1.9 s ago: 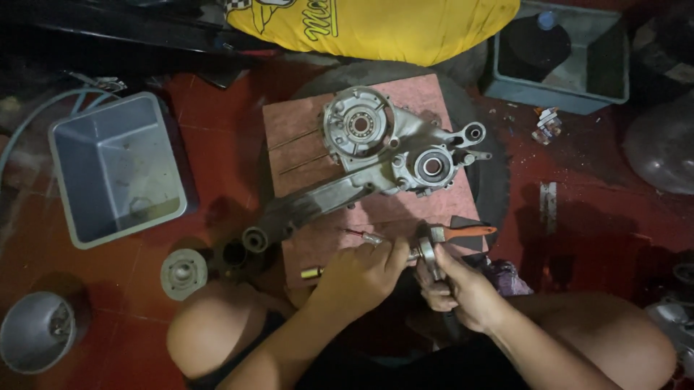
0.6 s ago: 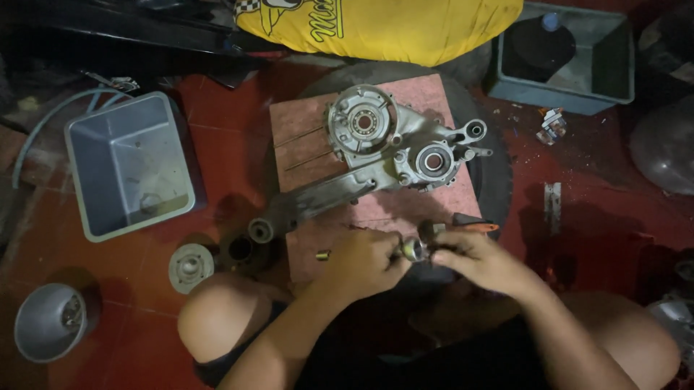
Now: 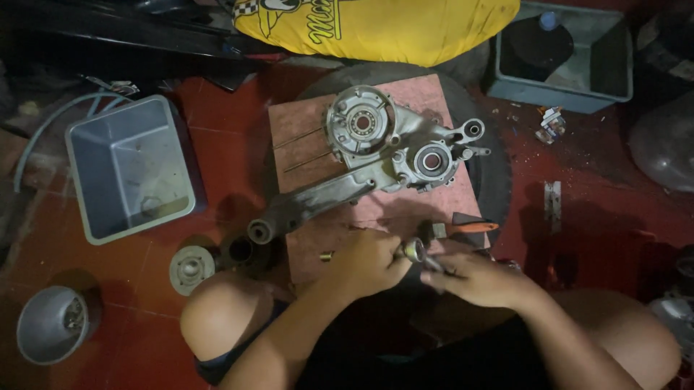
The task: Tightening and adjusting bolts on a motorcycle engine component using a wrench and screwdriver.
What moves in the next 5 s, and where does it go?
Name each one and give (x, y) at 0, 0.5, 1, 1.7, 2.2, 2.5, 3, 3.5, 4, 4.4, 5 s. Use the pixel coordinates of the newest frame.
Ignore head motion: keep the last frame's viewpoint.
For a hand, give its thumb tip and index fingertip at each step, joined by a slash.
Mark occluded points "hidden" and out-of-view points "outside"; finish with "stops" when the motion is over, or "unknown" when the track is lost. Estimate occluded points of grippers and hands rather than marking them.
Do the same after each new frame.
chrome ratchet wrench with socket extension: (429, 261) (435, 259) (437, 268) (448, 246) (469, 183) (469, 184) (466, 167) (455, 246) (472, 227) (476, 201) (466, 177)
left hand: (398, 254)/(382, 263) (425, 260)/(404, 262) (413, 262)/(405, 264) (433, 253)/(430, 240) (427, 187)/(429, 185) (424, 188)/(423, 188) (435, 191)/(426, 200) (439, 185)/(424, 208) (447, 194)/(421, 214) (449, 210)/(425, 211) (445, 201)/(441, 203)
right hand: (434, 275)/(439, 286) (453, 254)/(439, 277) (437, 256)/(444, 293) (452, 245)/(464, 281) (516, 214)/(525, 194) (509, 210)/(510, 189) (500, 144)/(498, 105) (464, 297)/(486, 304) (522, 269)/(541, 249) (538, 213)/(533, 191) (509, 122)/(511, 115)

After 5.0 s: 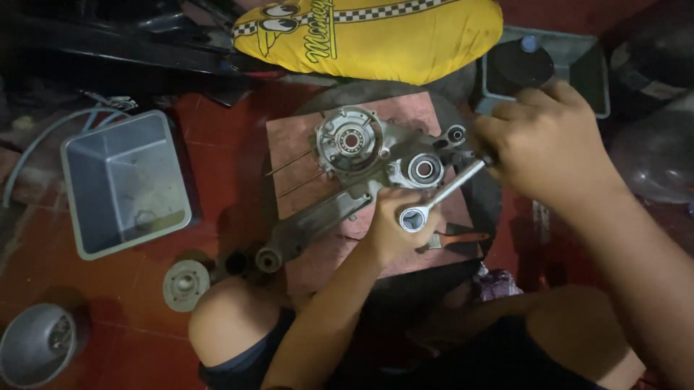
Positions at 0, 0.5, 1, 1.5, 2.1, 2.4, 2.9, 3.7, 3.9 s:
chrome ratchet wrench with socket extension: (454, 185) (459, 229) (461, 225) (462, 198) (470, 233) (478, 207) (477, 217) (464, 183) (447, 176)
left hand: (436, 208)/(433, 210) (436, 199)/(419, 216) (439, 186)/(433, 202) (435, 200)/(433, 204) (451, 191)/(426, 215) (445, 202)/(438, 211) (437, 201)/(424, 222) (438, 208)/(431, 214) (436, 208)/(430, 215)
right hand: (491, 134)/(492, 128) (483, 246)/(496, 241) (490, 244)/(502, 233) (509, 185)/(512, 175) (496, 249)/(509, 231) (523, 198)/(518, 174) (522, 208)/(531, 195) (506, 135)/(490, 124) (457, 112)/(462, 108)

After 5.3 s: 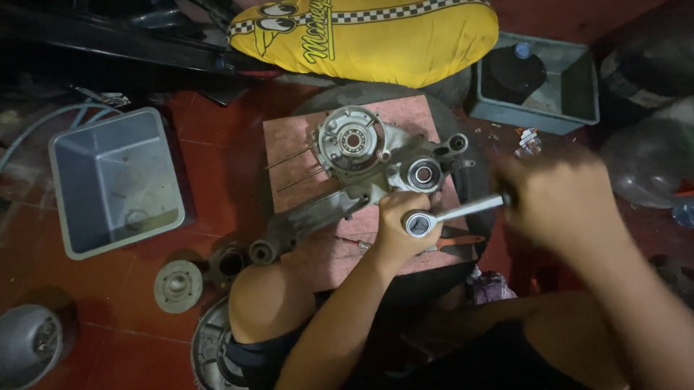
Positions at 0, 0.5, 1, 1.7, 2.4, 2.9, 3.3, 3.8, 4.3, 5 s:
chrome ratchet wrench with socket extension: (470, 208) (460, 246) (472, 217) (472, 218) (460, 245) (466, 202) (467, 204) (458, 240) (447, 175) (460, 228)
right hand: (516, 192)/(512, 173) (478, 283)/(522, 291) (515, 222)/(524, 203) (528, 225)/(534, 198) (488, 273)/(507, 265) (521, 199)/(522, 157) (512, 157)/(523, 144) (489, 251)/(509, 243) (470, 110)/(474, 105) (469, 216)/(476, 227)

